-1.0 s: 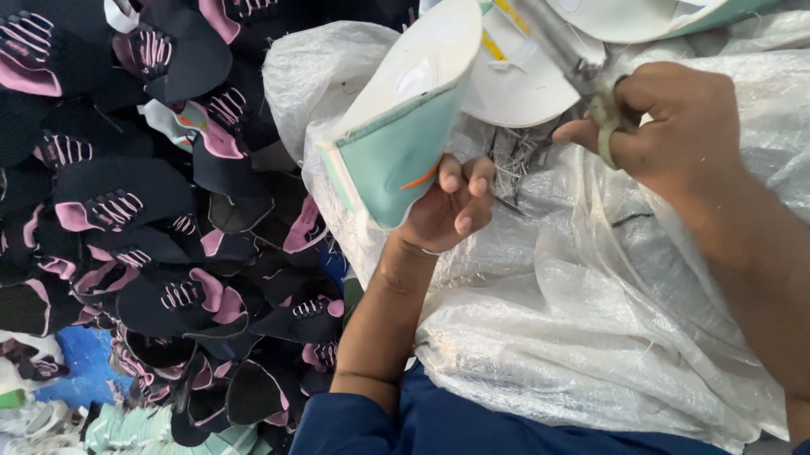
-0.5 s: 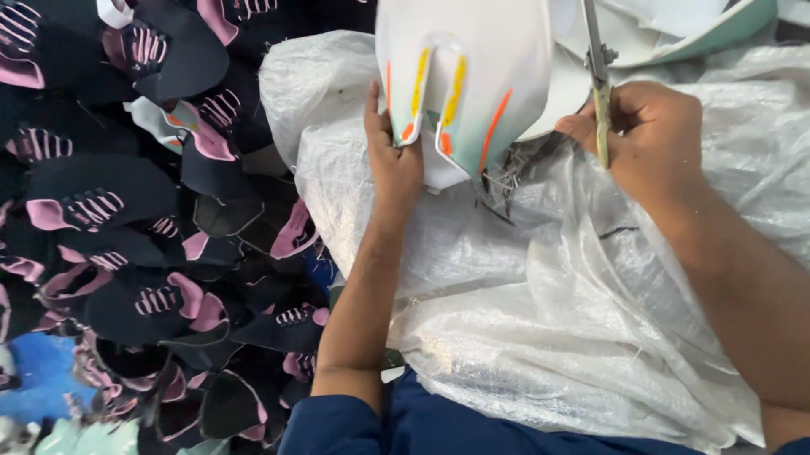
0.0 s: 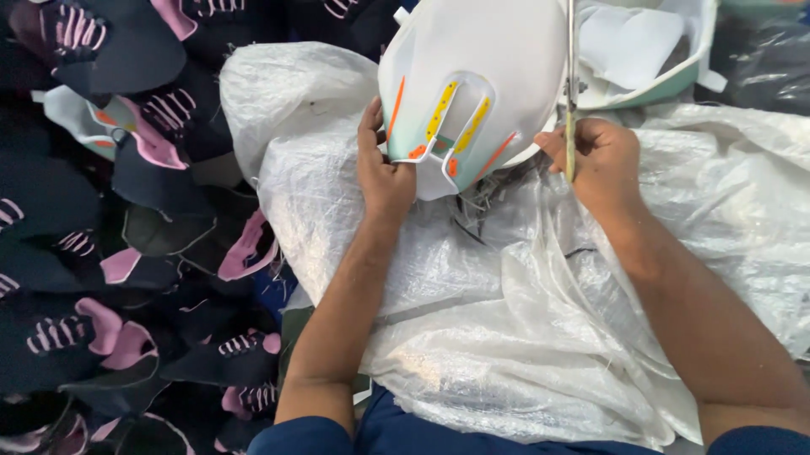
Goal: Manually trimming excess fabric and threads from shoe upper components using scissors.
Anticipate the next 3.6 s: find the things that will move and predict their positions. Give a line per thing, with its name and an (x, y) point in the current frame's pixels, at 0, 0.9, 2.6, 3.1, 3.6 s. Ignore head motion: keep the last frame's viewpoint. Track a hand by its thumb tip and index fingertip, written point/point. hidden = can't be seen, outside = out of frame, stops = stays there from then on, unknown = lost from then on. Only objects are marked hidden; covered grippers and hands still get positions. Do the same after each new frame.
white and mint shoe upper: (471, 86) (516, 255) hidden hidden hidden
scissors with yellowish handles: (571, 91) (719, 123) (652, 64) (645, 81) (688, 69)
left hand: (407, 144)/(376, 100) (420, 223)/(450, 181) (594, 245)/(612, 240) unknown
right hand: (540, 139)/(549, 143) (707, 120)/(670, 148) (628, 85)/(599, 100) (628, 96)/(597, 108) (659, 83)/(623, 93)

